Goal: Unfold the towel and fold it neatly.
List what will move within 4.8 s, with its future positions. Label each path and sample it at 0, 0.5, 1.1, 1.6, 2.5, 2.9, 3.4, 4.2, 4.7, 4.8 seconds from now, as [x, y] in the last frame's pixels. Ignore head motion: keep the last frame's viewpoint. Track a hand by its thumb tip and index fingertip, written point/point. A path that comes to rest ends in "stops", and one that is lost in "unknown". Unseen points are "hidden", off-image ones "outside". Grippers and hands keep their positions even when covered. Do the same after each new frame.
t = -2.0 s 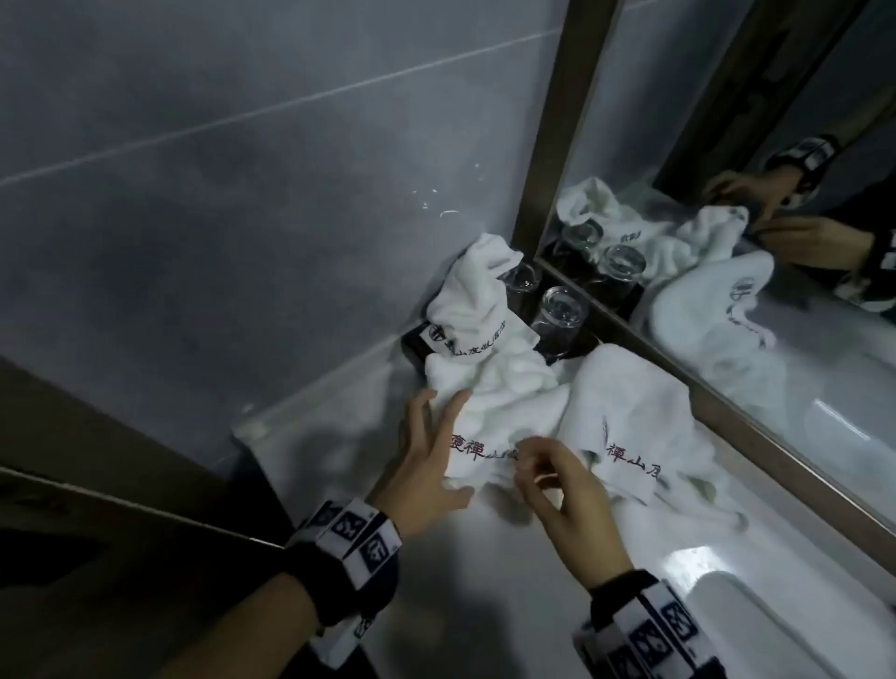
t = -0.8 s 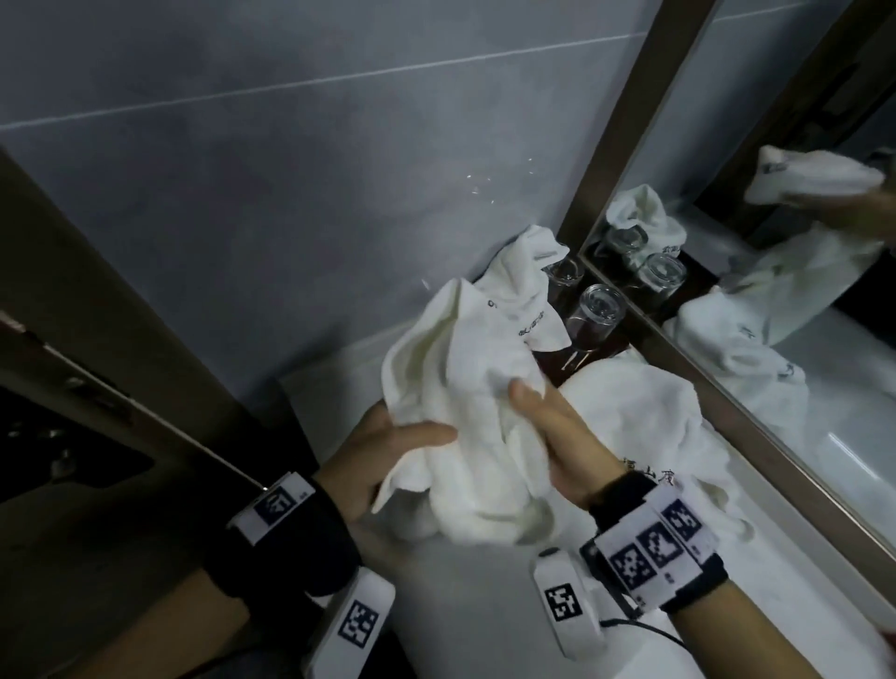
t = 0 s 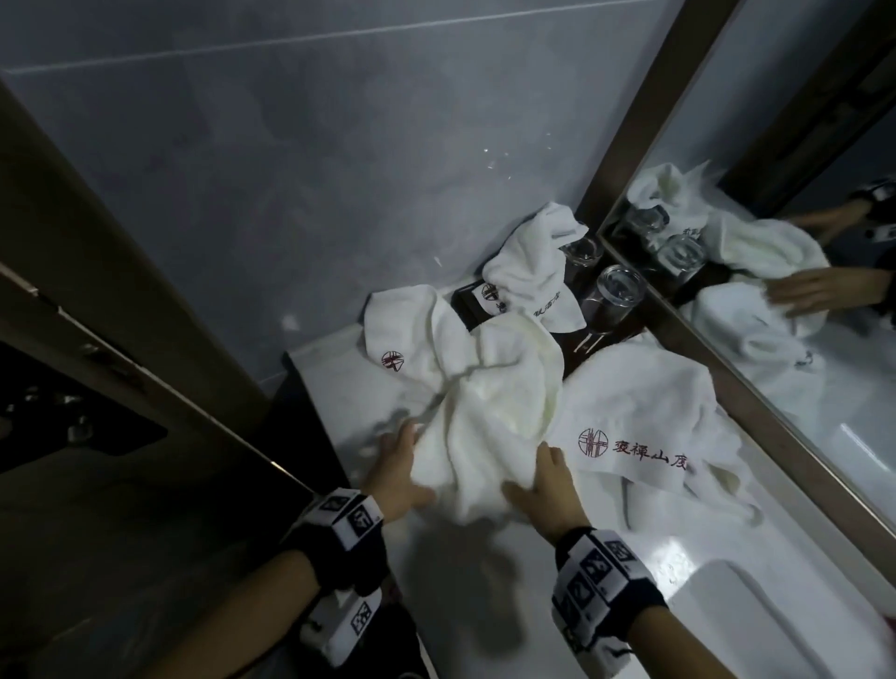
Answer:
white hand towel with red logo: [476, 399] [474, 423] [479, 429] [483, 430] [467, 432] [475, 457] [476, 474] stops
left hand: [432, 495]/[418, 423] [417, 459]/[400, 444] [424, 414]/[421, 425] [468, 370]/[467, 353] [409, 565]/[364, 473] [364, 510]/[359, 475] [365, 498]/[382, 478] [368, 485]/[370, 457] [408, 512]/[411, 463] [357, 491]/[369, 479]
right hand: [499, 488]/[527, 450] [543, 462]/[559, 444] [514, 390]/[557, 341] [540, 373]/[541, 343] [513, 532]/[547, 476] [560, 475]/[571, 459] [592, 458]/[613, 472] [497, 471]/[493, 477] [471, 552]/[497, 459] [525, 529]/[517, 461]

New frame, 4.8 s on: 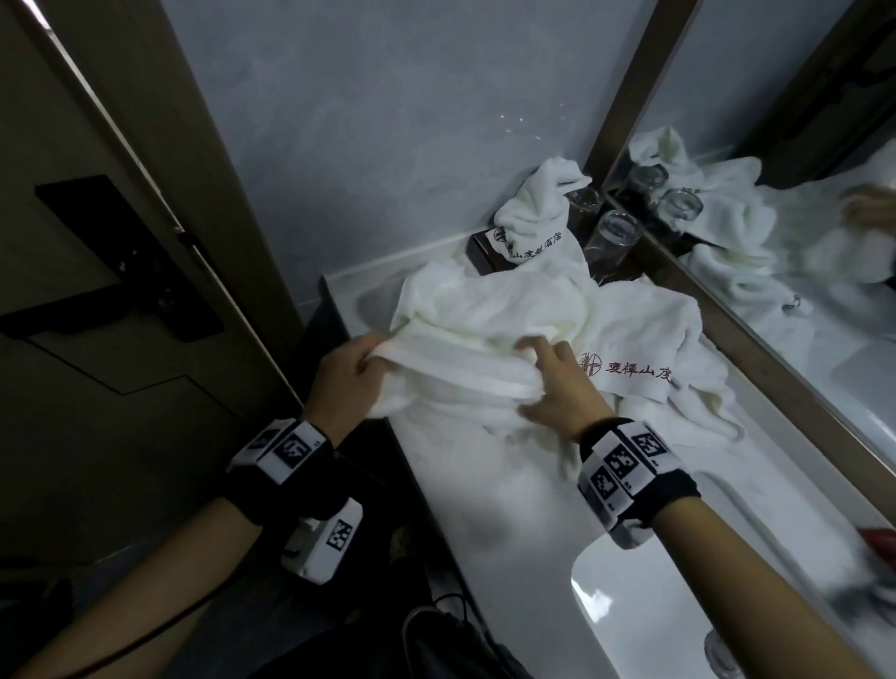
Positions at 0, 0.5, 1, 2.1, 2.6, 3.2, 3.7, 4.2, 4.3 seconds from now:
white hand towel with red logo: [479, 343] [471, 388] [483, 369] [482, 363] [479, 339] [479, 342] [477, 329] [480, 394] [485, 396]
left hand: [382, 353]/[392, 350] [361, 494]/[342, 483] [399, 290]/[414, 282] [448, 302]/[454, 286] [428, 329]/[418, 297] [398, 419]/[367, 372] [341, 375]/[344, 359] [350, 448]/[341, 434] [355, 441]/[345, 421]
right hand: [521, 406]/[517, 351] [519, 481]/[539, 486] [588, 331]/[577, 326] [562, 295]/[575, 276] [546, 306]/[567, 281] [515, 414]/[566, 396] [577, 385]/[573, 369] [588, 467]/[606, 455] [576, 437]/[604, 446]

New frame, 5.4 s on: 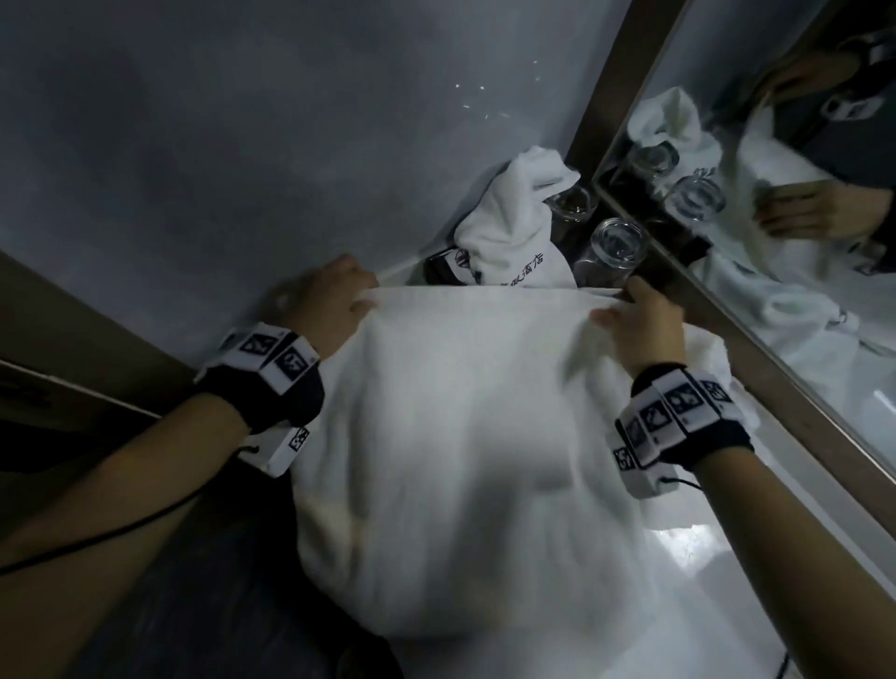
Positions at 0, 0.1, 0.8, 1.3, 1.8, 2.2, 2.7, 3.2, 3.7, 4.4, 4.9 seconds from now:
white hand towel with red logo: [476, 462] [476, 460] [477, 473] [465, 464] [443, 444] [455, 452] [444, 443] [440, 456] [427, 522] [440, 492] [448, 498]
left hand: [365, 295]/[370, 290] [370, 314]/[382, 301] [375, 355]/[373, 336] [306, 334]/[285, 357] [269, 310]/[239, 297] [327, 392]/[332, 352] [426, 626]/[423, 546] [344, 584]/[355, 562] [255, 607]/[249, 651] [354, 453]/[350, 451] [390, 374]/[400, 346]
right hand: [600, 310]/[614, 297] [584, 323]/[592, 299] [566, 349]/[573, 324] [596, 296]/[603, 302] [580, 287]/[601, 270] [545, 357]/[533, 321] [467, 555]/[463, 516] [563, 580]/[509, 503] [560, 598]/[571, 598] [517, 391]/[542, 361] [525, 382]/[535, 374]

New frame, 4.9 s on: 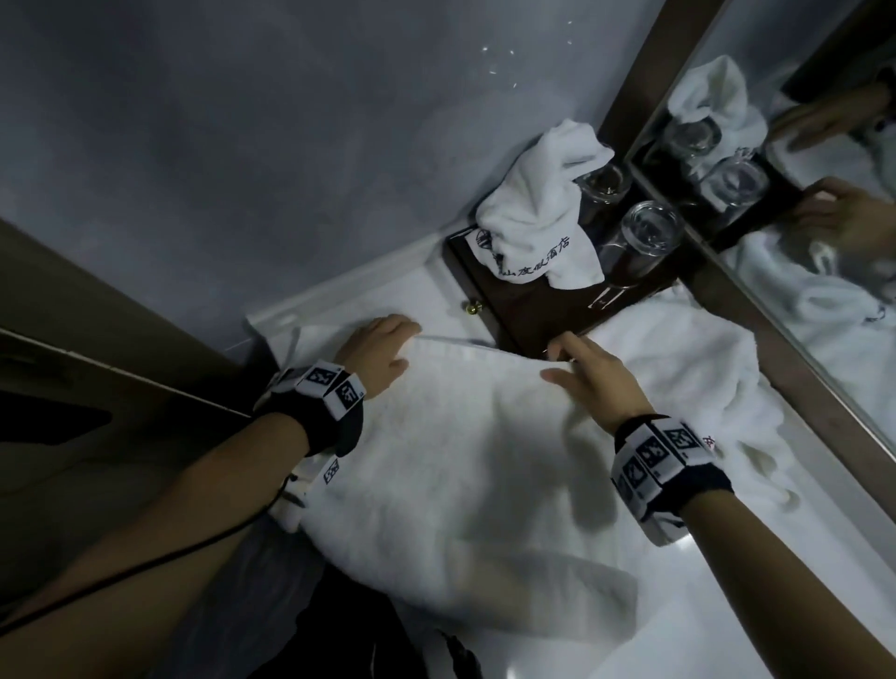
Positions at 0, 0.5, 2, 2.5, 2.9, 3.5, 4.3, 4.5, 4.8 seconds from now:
white hand towel with red logo: [462, 483] [458, 477] [478, 421] [476, 404] [477, 403] [459, 424] [453, 426] [449, 434] [440, 438]
left hand: [405, 357]/[416, 328] [349, 343]/[352, 333] [320, 412]/[323, 414] [399, 262]/[401, 262] [406, 290]/[450, 277] [407, 334]/[432, 314] [314, 393]/[364, 374] [312, 401]/[356, 378] [424, 466]/[469, 426]
right hand: [545, 371]/[555, 362] [576, 371]/[577, 375] [497, 516]/[496, 498] [617, 439]/[629, 429] [590, 438]/[605, 402] [558, 450]/[585, 429] [529, 562]/[523, 492] [492, 586]/[510, 508] [578, 510]/[590, 493]

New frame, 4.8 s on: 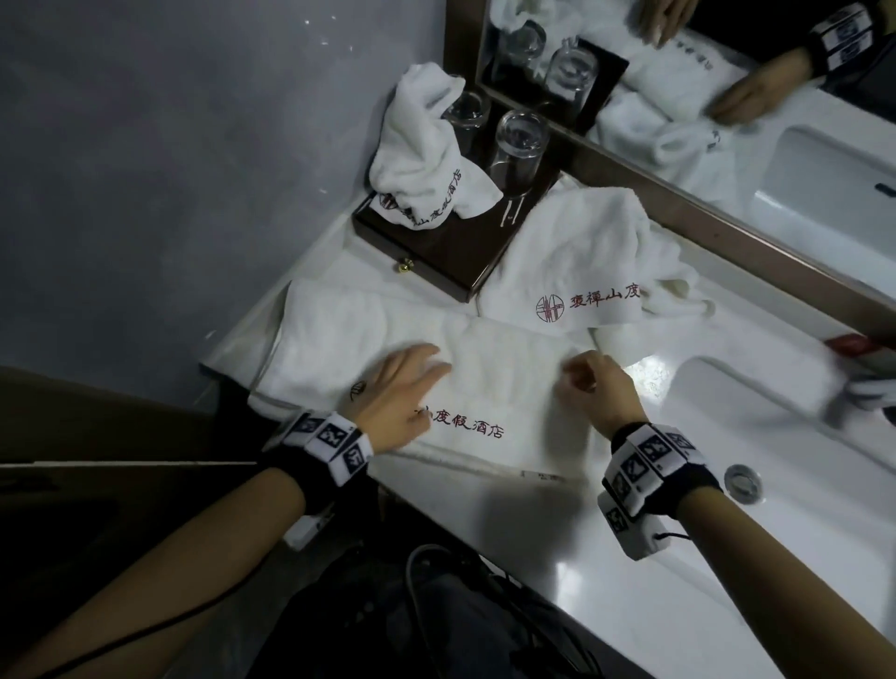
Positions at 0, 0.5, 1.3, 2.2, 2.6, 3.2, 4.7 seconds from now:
white hand towel with red logo: [427, 385] [429, 386] [435, 384] [432, 378] [432, 378] [425, 395] [445, 270]
left hand: [425, 413]/[446, 363] [486, 469]/[505, 409] [494, 447]/[505, 436] [330, 446]/[347, 422] [334, 403]/[371, 383] [279, 439]/[354, 394] [309, 304]/[290, 275]
right hand: [561, 387]/[564, 371] [564, 384]/[586, 406] [570, 430]/[600, 396] [450, 462]/[440, 432] [453, 428]/[431, 412] [520, 461]/[460, 439] [592, 313]/[606, 300]

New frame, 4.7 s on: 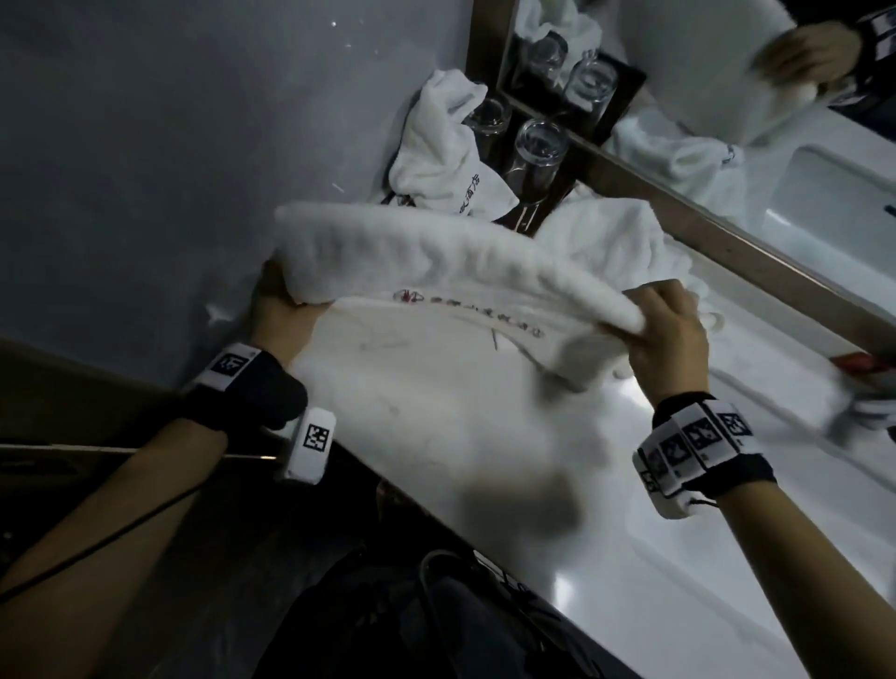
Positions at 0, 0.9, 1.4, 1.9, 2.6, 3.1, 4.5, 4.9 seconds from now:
white hand towel with red logo: [462, 273] [433, 389] [444, 418] [454, 449] [466, 451] [467, 445] [467, 458] [455, 447]
left hand: [327, 300]/[308, 271] [492, 472]/[491, 407] [533, 552]/[543, 477] [511, 569]/[497, 531] [527, 579]/[522, 529] [498, 551]/[490, 529] [502, 560]/[486, 504] [487, 550]/[488, 510]
right hand: [606, 321]/[620, 309] [505, 530]/[515, 480] [554, 519]/[561, 497] [593, 503]/[529, 492] [583, 521]/[553, 497] [542, 474]/[548, 455] [552, 485]/[541, 444] [508, 434]/[516, 403]

